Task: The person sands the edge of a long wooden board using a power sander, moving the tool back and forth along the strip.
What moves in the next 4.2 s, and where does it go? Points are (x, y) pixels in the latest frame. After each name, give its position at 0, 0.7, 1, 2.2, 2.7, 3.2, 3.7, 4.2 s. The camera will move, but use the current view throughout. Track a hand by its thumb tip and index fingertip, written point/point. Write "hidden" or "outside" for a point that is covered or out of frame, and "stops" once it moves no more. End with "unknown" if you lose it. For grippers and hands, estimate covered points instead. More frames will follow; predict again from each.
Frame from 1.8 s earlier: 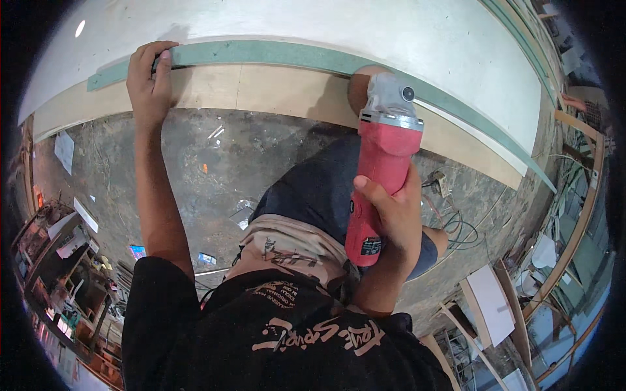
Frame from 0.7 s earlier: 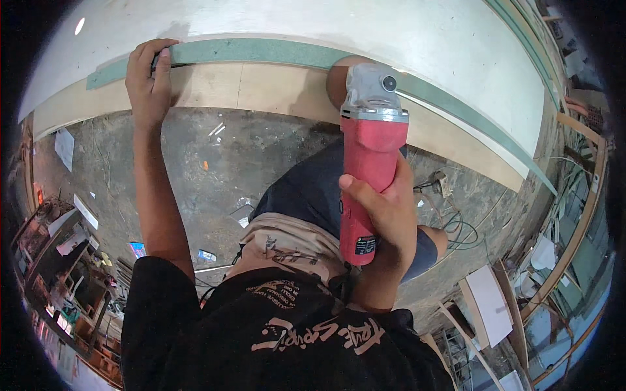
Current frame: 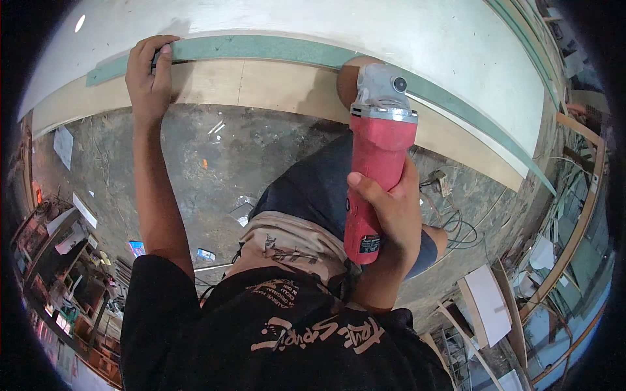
red angle grinder with sanding disc: (378, 158) (378, 158) (375, 157) (387, 159) (376, 157) (375, 159) (393, 161) (383, 157)
right hand: (351, 173)/(370, 144) (350, 172)/(368, 145) (348, 173)/(367, 143) (357, 175)/(375, 148) (348, 173)/(367, 143) (348, 177)/(366, 147) (365, 177)/(381, 152) (357, 175)/(372, 148)

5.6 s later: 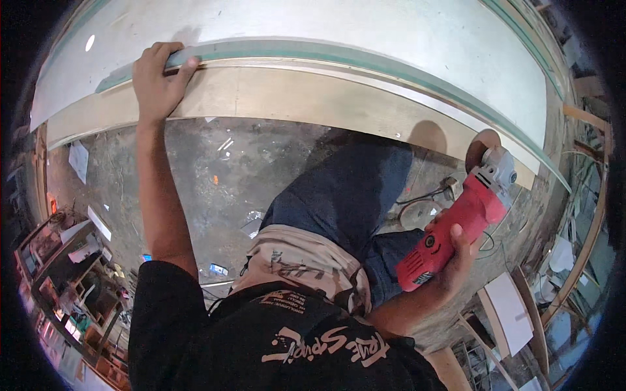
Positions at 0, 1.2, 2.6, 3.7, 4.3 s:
red angle grinder with sanding disc: (468, 212) (354, 175) (345, 162) stops
long green wooden strip: (347, 58) (392, 83) (377, 80) stops
left hand: (196, 53)/(181, 42) (240, 65)/(243, 46) (222, 74)/(239, 48) stops
right hand: (454, 223)/(463, 203) (325, 198)/(345, 161) (317, 181)/(336, 148) stops

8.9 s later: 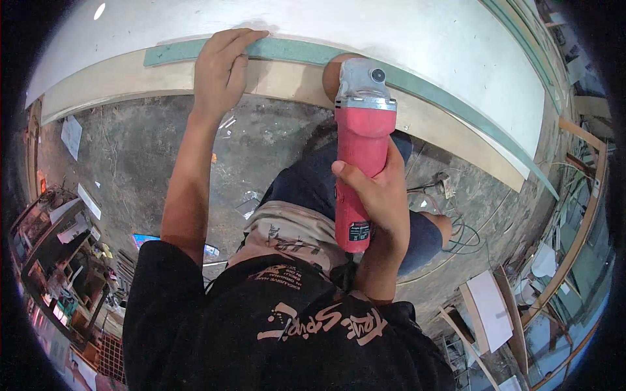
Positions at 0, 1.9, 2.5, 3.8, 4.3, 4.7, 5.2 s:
red angle grinder with sanding disc: (363, 147) (364, 148) (363, 145) (359, 143) (420, 171) (450, 198) (462, 218)
long green wooden strip: (393, 77) (393, 77) (393, 77) (393, 77) (381, 70) (383, 68) (413, 82)
right hand: (334, 162)/(352, 135) (335, 167)/(354, 139) (337, 164)/(353, 134) (333, 164)/(349, 135) (396, 177)/(412, 161) (442, 198)/(447, 187) (455, 218)/(459, 203)

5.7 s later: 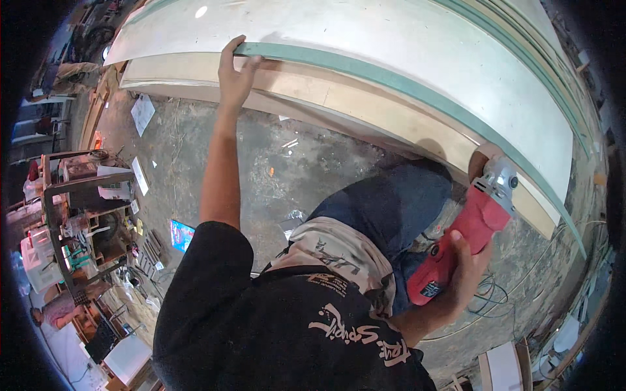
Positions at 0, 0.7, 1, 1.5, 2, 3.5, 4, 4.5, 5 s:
red angle grinder with sanding disc: (472, 225) (458, 190) (441, 173) (407, 145) (478, 203) (514, 261) (461, 298) (472, 126) (332, 85)
long green wooden strip: (430, 98) (465, 100) (479, 116) (465, 104) (456, 101) (443, 96) (444, 103) (428, 103) (446, 112)
left hand: (261, 51)/(242, 34) (322, 49)/(329, 29) (332, 63)/(341, 45) (333, 63)/(344, 47) (274, 44)/(276, 27) (385, 71)/(374, 50) (386, 82)/(382, 67) (388, 95)/(383, 72) (372, 91)/(380, 74)
right hand: (456, 227)/(476, 219) (437, 195)/(456, 184) (416, 174)/(436, 164) (380, 149)/(402, 137) (455, 204)/(478, 195) (510, 244)/(504, 242) (469, 285)/(474, 284) (456, 110)/(476, 115) (306, 92)/(334, 80)

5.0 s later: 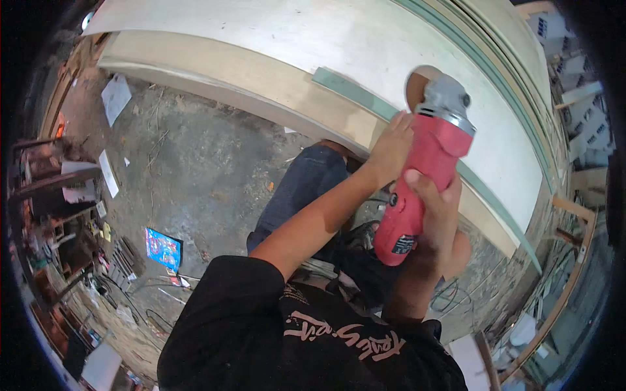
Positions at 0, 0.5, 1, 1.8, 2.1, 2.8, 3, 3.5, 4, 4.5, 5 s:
red angle grinder with sanding disc: (428, 164) (457, 284) (322, 178) (325, 147) (323, 145) (325, 145) (325, 145) (331, 143) (330, 142) (333, 141) (314, 151)
long green wooden strip: (469, 178) (462, 166) (467, 167) stops
left hand: (412, 141)/(421, 124) (420, 132)/(421, 123) (423, 142)/(424, 139) (419, 132)/(423, 124) (420, 134)/(423, 126) (419, 132)/(423, 127) (420, 130)/(422, 128) (418, 133)/(424, 125) (421, 134)/(426, 132) (421, 131)/(423, 127) (416, 136)/(416, 133)
right hand: (412, 168)/(420, 151) (447, 282)/(457, 276) (305, 232)/(329, 205) (297, 158)/(329, 142) (296, 159)/(327, 142) (298, 157)/(327, 142) (298, 156)/(326, 141) (303, 152)/(332, 142) (303, 150)/(330, 140) (305, 151)/(334, 140) (284, 179)/(317, 159)

